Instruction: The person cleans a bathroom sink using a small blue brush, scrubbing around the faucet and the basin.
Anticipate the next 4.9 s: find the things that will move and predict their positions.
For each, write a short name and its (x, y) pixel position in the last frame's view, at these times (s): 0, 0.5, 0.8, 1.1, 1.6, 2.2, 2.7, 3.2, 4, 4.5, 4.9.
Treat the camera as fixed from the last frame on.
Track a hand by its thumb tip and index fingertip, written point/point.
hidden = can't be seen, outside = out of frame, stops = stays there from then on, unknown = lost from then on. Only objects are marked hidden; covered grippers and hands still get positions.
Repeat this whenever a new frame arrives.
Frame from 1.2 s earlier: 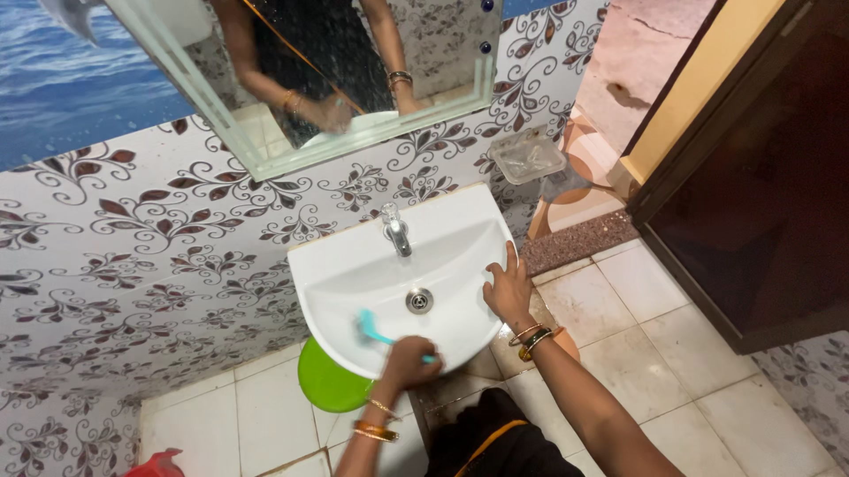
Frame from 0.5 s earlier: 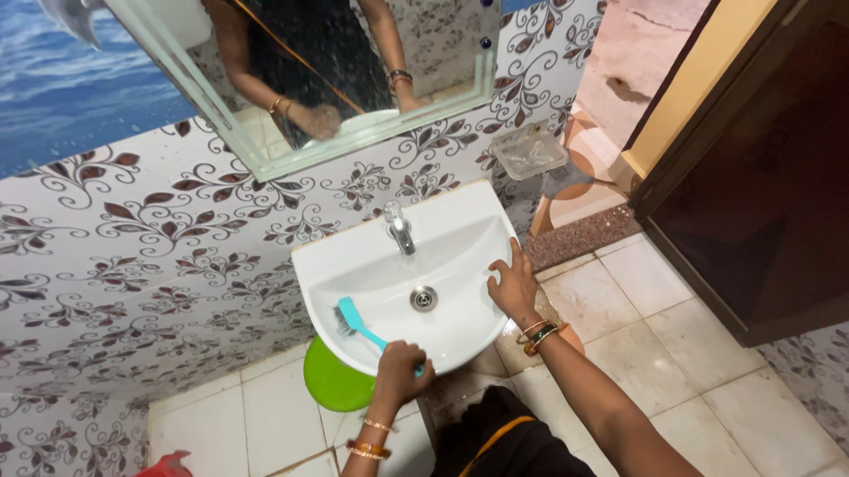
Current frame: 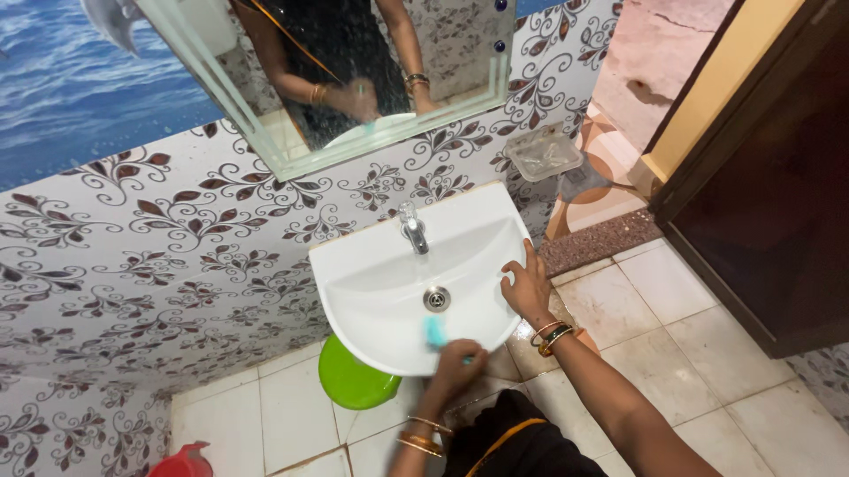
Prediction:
small blue scrub brush: (440, 341) (436, 337) (428, 335) (434, 329) (467, 331) (460, 340) (420, 305) (455, 321) (415, 324) (415, 331) (439, 338)
left hand: (485, 354)/(475, 361) (475, 346)/(466, 357) (465, 346)/(454, 361) (458, 335)/(449, 350) (463, 342)/(460, 355) (477, 360)/(472, 370) (427, 314)/(423, 326) (497, 319)/(498, 343) (445, 320)/(448, 336) (447, 311)/(452, 339) (480, 313)/(490, 334)
right hand: (507, 281)/(506, 272) (506, 279)/(506, 271) (508, 280)/(507, 272) (507, 280)/(506, 272) (507, 279)/(506, 271) (509, 279)/(507, 271) (509, 246)/(507, 240) (523, 265)/(517, 262) (529, 283)/(523, 280) (534, 288)/(528, 286) (541, 291)/(533, 290)

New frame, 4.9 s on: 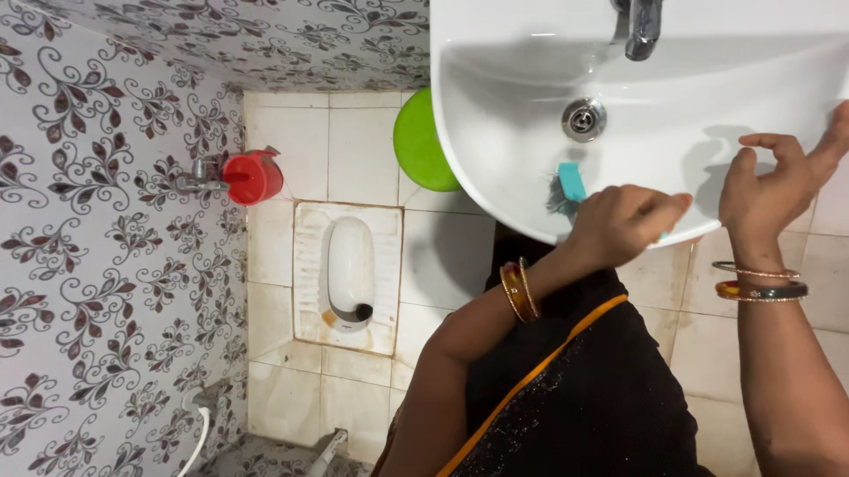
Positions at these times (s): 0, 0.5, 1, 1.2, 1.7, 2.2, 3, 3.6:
small blue scrub brush: (578, 195) (614, 157) (576, 163) (605, 194) (596, 196) (572, 220) (576, 184) (559, 203)
left hand: (672, 196)/(658, 223) (627, 79)/(632, 125) (641, 176)/(620, 202) (654, 203)/(628, 231) (634, 222)/(613, 224) (518, 144)/(501, 118) (460, 123)/(428, 85) (449, 88)/(417, 45)
right hand: (756, 170)/(744, 164) (759, 174)/(747, 169) (763, 174)/(753, 170) (756, 173)/(746, 168) (571, 250)/(592, 200) (550, 227)/(559, 210) (562, 207)/(564, 181) (535, 247)/(549, 195)

